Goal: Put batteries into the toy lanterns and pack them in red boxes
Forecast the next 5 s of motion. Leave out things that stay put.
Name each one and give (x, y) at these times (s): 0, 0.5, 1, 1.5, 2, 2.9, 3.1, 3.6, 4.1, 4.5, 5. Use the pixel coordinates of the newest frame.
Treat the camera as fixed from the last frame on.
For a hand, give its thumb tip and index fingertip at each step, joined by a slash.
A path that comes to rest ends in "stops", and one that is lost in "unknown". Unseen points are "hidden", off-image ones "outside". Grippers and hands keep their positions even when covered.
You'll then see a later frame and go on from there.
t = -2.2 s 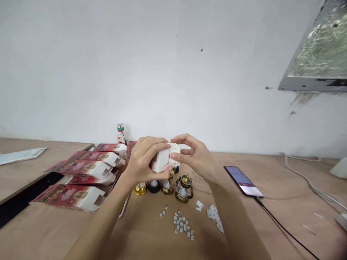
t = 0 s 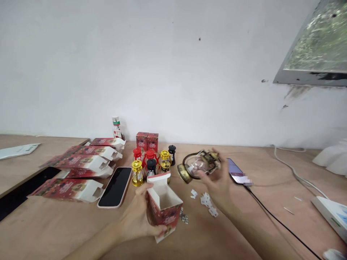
red gift box: (165, 208) (159, 202) (163, 205) (164, 207) (165, 208) (172, 208) (171, 211) (167, 211) (168, 209) (172, 202) (171, 131)
large bronze lantern: (199, 165) (181, 187) (177, 179) (171, 187) (171, 196) (171, 207) (172, 207) hidden hidden hidden hidden
left hand: (160, 227)/(153, 186) (165, 222)/(158, 182) (166, 220)/(151, 192) (167, 225)/(147, 196) (165, 228)/(156, 194) (163, 230)/(157, 200) (164, 233)/(161, 202) (164, 220)/(152, 184) (163, 218)/(165, 187) (165, 236)/(168, 189) (170, 230)/(173, 221)
right hand: (197, 171)/(208, 148) (193, 185)/(180, 156) (178, 177)/(185, 150) (174, 197)/(169, 170) (172, 205)/(169, 194) (187, 184)/(168, 185) (177, 194)/(168, 164) (168, 199)/(153, 193) (168, 211)/(157, 197) (176, 208)/(167, 172) (170, 135)/(172, 119)

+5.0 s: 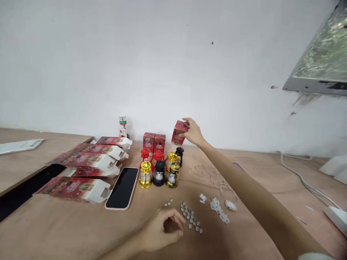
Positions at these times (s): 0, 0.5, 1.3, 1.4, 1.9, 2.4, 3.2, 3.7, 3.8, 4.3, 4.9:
red gift box: (180, 132) (170, 143) stops
small bronze lantern: (172, 176) (172, 176) (184, 185) (186, 184) (192, 180) (195, 184) (194, 188) (195, 185) (194, 186) stops
silver button battery: hidden hidden hidden hidden hidden (189, 206) (193, 191) (195, 184) (194, 185) stops
silver button battery: (166, 204) (166, 204) (166, 204) (166, 204) (166, 204) (166, 204) (166, 204) (166, 204) (166, 204) (168, 196) (170, 187)
left hand: (182, 235)/(184, 226) (178, 245)/(184, 243) (178, 236)/(184, 244) (179, 234)/(184, 241) (181, 208)/(184, 208) (186, 202)/(188, 205) (195, 183)/(194, 186) (173, 180)/(173, 185) (168, 190)/(169, 196) (161, 198)/(164, 203) (166, 186)/(169, 190)
right hand: (179, 136)/(182, 120) (169, 145)/(170, 133) (199, 194)/(191, 183) (193, 194)/(190, 177) (180, 190)/(181, 182) (183, 186)/(187, 180) (186, 187)/(190, 180) stops

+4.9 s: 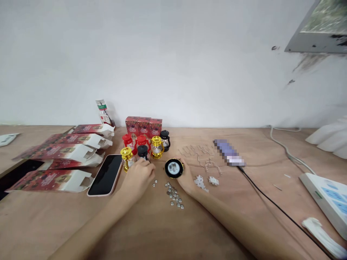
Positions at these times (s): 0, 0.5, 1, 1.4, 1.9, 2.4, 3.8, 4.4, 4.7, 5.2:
silver button battery: (173, 168) (172, 182) (169, 198) (167, 214) (167, 214) (167, 214) (167, 214) (167, 214) (169, 213) (173, 166)
silver button battery: (153, 171) (161, 178) (161, 165) (164, 170) (164, 171) (163, 168) (173, 163) (172, 164) (173, 164) hidden
left hand: (148, 172)/(152, 175) (160, 173)/(162, 172) (159, 166)/(161, 164) (162, 168)/(163, 169) (163, 170)/(164, 173) (160, 168)/(161, 171) (172, 161)/(173, 165) (170, 198)/(167, 199) (170, 210)/(167, 215) (172, 163)/(170, 166)
right hand: (170, 169)/(172, 163) (182, 168)/(177, 157) (176, 170)/(173, 161) (172, 171)/(170, 163) (173, 173)/(171, 164) (173, 170)/(173, 162) (171, 169)/(173, 161) (173, 170)/(174, 160) (173, 169)/(175, 161) (170, 169)/(172, 162)

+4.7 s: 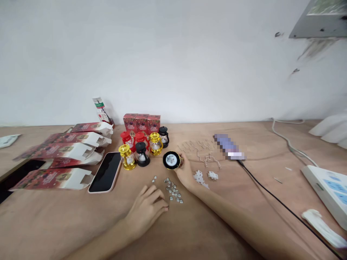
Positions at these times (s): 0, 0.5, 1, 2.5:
silver button battery: (167, 208) (170, 163) stops
left hand: (168, 206)/(166, 210) (169, 160)/(168, 163) (171, 158)/(169, 161) (156, 170)/(157, 174)

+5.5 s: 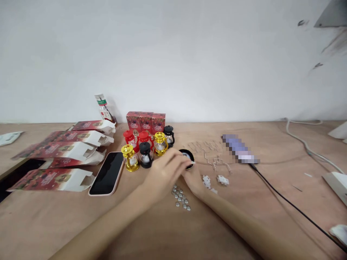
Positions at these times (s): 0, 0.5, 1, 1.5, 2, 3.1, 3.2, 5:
small bronze lantern: (186, 159) (182, 162) (180, 164) (180, 163) (180, 164) (181, 165) (181, 165) (179, 168)
white battery cover: hidden (170, 153) (178, 164) (179, 163) (179, 165) (179, 166) stops
left hand: (189, 162)/(191, 165) (174, 152)/(169, 154) (173, 164)/(180, 167) (176, 167)/(181, 167) (175, 168)/(180, 168) (177, 169)/(182, 168) (177, 168)/(182, 169) (179, 174)/(178, 167)

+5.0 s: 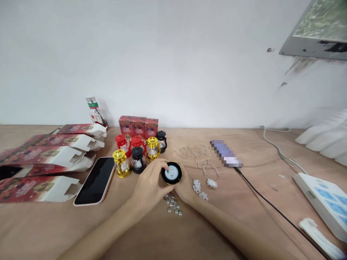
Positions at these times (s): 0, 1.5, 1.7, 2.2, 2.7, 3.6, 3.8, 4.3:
small bronze lantern: (171, 173) (157, 186) (157, 201) (153, 191) (152, 195) stops
white battery cover: (172, 173) (158, 186) (159, 201) (155, 191) (154, 194) stops
left hand: (171, 180)/(170, 173) (157, 188)/(156, 176) (154, 205)/(157, 191) (153, 198)/(153, 182) (153, 201)/(153, 183) (153, 202)/(155, 186) stops
right hand: (166, 175)/(168, 168) (187, 184)/(184, 187) (183, 185)/(179, 184) (179, 186)/(176, 189) (163, 190)/(158, 192) (160, 193)/(155, 193) stops

